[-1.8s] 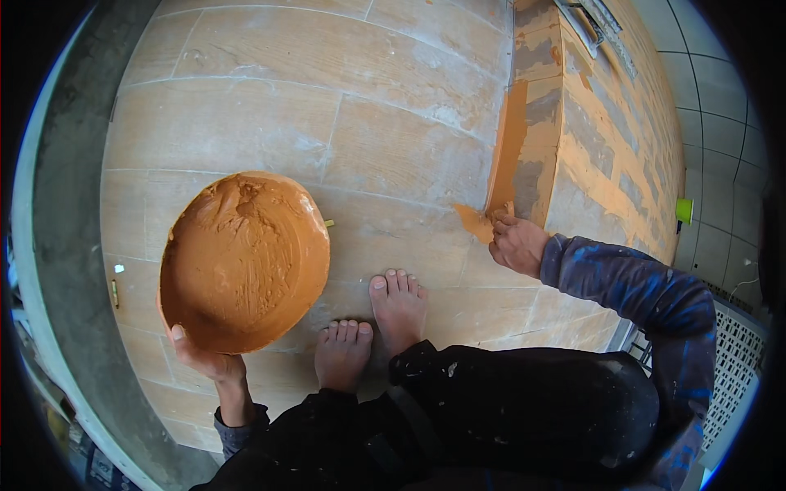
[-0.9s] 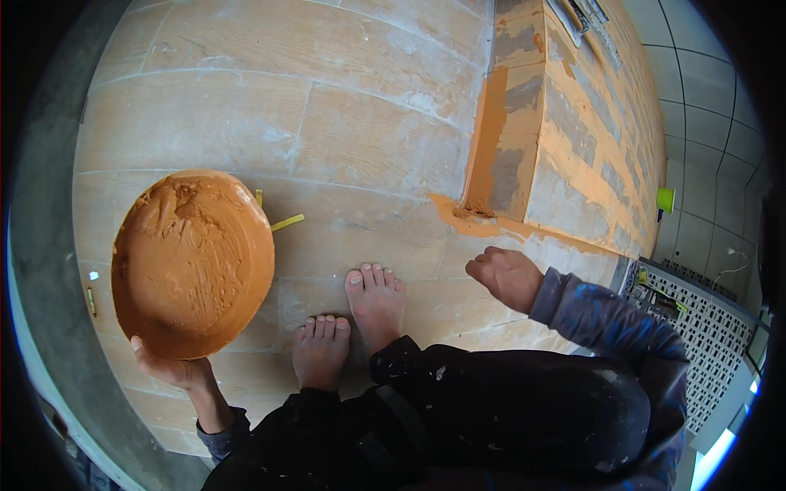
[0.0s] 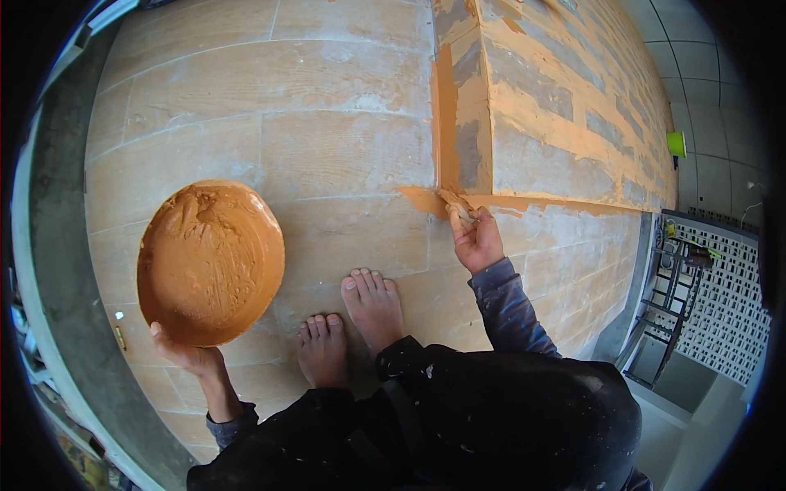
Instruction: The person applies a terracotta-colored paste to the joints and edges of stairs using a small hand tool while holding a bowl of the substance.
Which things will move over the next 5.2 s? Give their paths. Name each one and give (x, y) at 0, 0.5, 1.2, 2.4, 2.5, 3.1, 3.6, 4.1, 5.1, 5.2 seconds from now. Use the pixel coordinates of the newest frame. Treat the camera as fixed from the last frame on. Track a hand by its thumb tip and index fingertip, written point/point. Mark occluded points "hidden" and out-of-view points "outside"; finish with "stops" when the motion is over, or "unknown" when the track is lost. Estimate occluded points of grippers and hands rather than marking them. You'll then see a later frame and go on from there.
round bowl of terracotta paste: (210, 263) (218, 268) (242, 240) (242, 240) (242, 240) (242, 240) (242, 240) (268, 221) (197, 290) (202, 299)
small paste-covered scraper: (456, 205) (476, 229) (478, 247) (490, 250) (490, 250) (492, 250) (491, 239) (378, 184) (446, 3) outside
left hand: (149, 329)/(160, 291) (153, 332)/(162, 293) (418, 237)/(420, 193) (428, 202)/(430, 167) (431, 217)/(432, 180) (430, 212)/(429, 176) (284, 252)/(267, 210) (226, 258)/(227, 237) (143, 336)/(140, 306) (143, 358)/(144, 328)
right hand: (478, 205)/(465, 202) (484, 236)/(484, 234) (487, 259)/(486, 245) (501, 260)/(495, 247) (500, 258)/(494, 246) (504, 259)/(494, 250) (506, 242)/(496, 228) (388, 196)/(382, 184) (433, 12)/(427, 10) (443, 6)/(438, 5)

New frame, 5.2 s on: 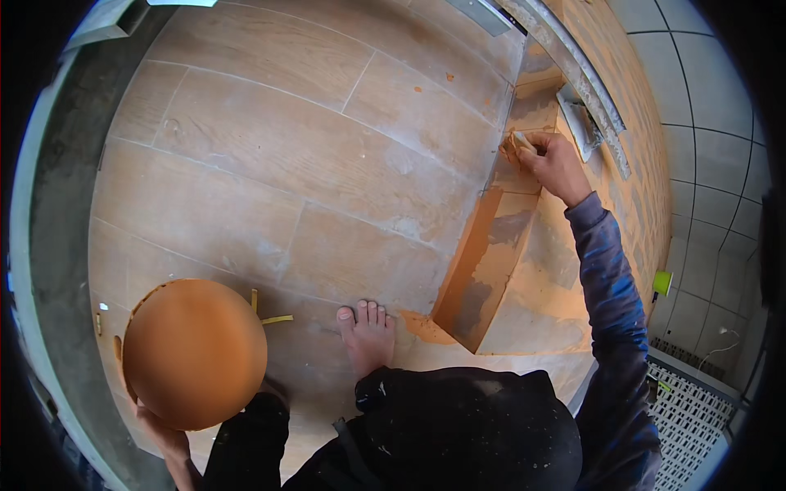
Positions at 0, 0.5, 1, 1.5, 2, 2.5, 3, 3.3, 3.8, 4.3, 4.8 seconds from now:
round bowl of terracotta paste: (195, 354) (187, 361) (182, 348) (174, 305) (167, 286) (166, 301) (168, 306) (168, 319) (168, 324) (171, 319) (170, 300)
small paste-covered scraper: (515, 147) (487, 142) (474, 154) (488, 127) (452, 232) (471, 222) (492, 145) (481, 191) (485, 154) (457, 251) (475, 174)
left hand: (136, 394)/(133, 355) (137, 408)/(137, 383) (122, 384)/(130, 365) (104, 335)/(124, 314) (98, 326)/(112, 297) (88, 335)/(102, 315) (92, 345)/(105, 315) (94, 359)/(106, 333) (92, 369)/(100, 348) (92, 359)/(101, 341) (85, 336)/(101, 311)
right hand: (505, 153)/(500, 145) (488, 143)/(495, 140) (470, 167)/(473, 170) (485, 135)/(490, 135) (461, 231)/(462, 229) (475, 234)/(476, 230) (504, 170)/(498, 166) (497, 197)/(490, 198) (501, 175)/(505, 175) (466, 258)/(471, 255) (478, 183)/(479, 183)

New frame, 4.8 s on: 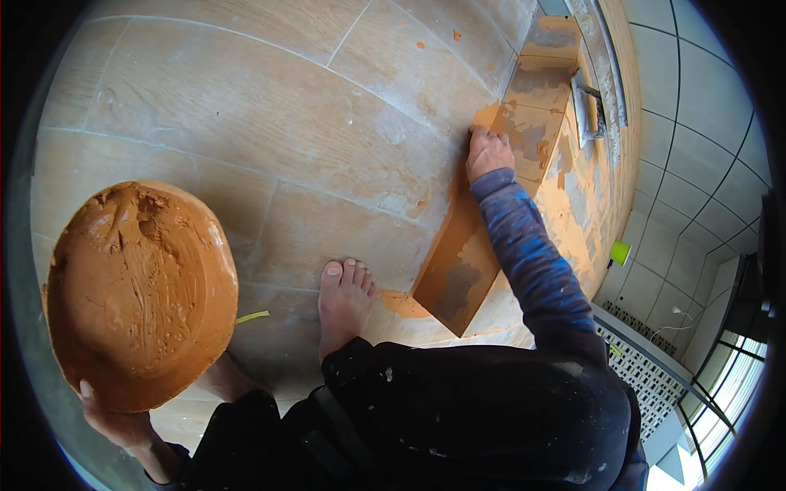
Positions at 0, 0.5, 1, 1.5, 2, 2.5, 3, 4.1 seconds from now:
round bowl of terracotta paste: (142, 296) (139, 295) (139, 288) (137, 287) (137, 286) (142, 288) (138, 293) (171, 239)
small paste-covered scraper: (474, 133) (487, 143) (444, 199) (462, 229) (414, 301) (498, 86) hidden (485, 120)
left hand: (78, 384)/(78, 341) (74, 376)/(76, 329) (67, 352)/(74, 316) (55, 355)/(63, 310) (51, 354)/(65, 308) (65, 344)/(76, 298) (65, 353)/(76, 310) (28, 280)/(50, 175)
right hand: (475, 144)/(476, 142) (486, 150)/(490, 148) (450, 208)/(451, 203) (460, 238)/(463, 229) (423, 305)/(419, 299) (499, 93)/(501, 92) (462, 141)/(467, 135) (498, 129)/(491, 120)

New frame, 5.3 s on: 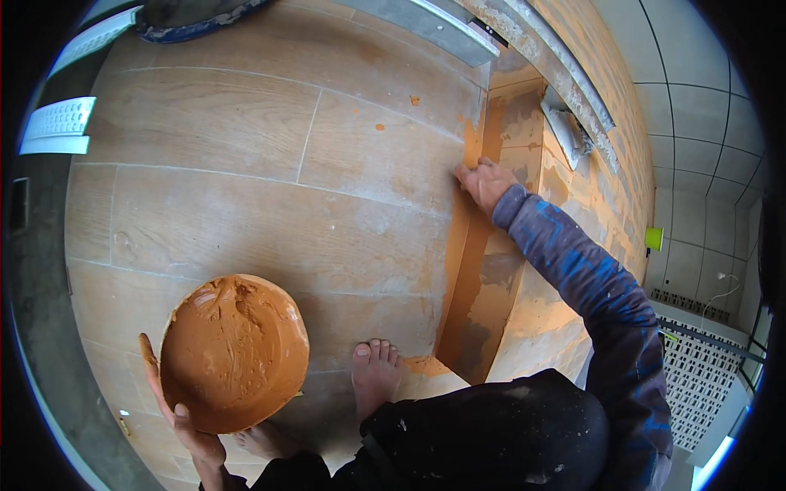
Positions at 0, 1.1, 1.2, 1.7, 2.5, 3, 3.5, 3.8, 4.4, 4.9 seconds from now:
round bowl of terracotta paste: (233, 354) (229, 375) (236, 374) (232, 350) (230, 352) (234, 347) (327, 257) stops
small paste-covered scraper: (461, 178) (454, 209) (475, 176) (475, 100) (486, 126) (493, 146) (548, 214) (545, 267) (531, 278) (525, 256)
left hand: (168, 405)/(141, 339) (167, 450)/(127, 357) (171, 452)/(129, 353) (173, 399)/(140, 331) (172, 407)/(139, 342) (180, 396)/(144, 333) (259, 245)/(218, 188) (430, 134)/(440, 113) (449, 125)/(464, 120) (449, 122)/(460, 109)
right hand: (469, 172)/(461, 166) (472, 208)/(463, 205) (485, 179)/(478, 176) (473, 126)/(477, 128) (481, 96)/(477, 92) (496, 139)/(493, 134) (563, 212)/(552, 191) (559, 266)/(549, 241) (548, 281)/(538, 265) (539, 261)/(534, 240)

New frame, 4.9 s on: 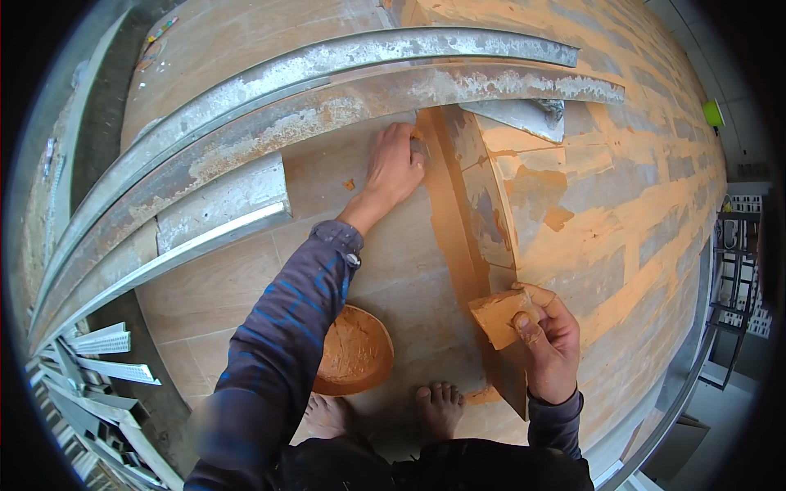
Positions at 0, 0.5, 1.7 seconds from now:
left hand: (412, 156)/(416, 131) (421, 154)/(427, 120) (425, 178)/(437, 152)

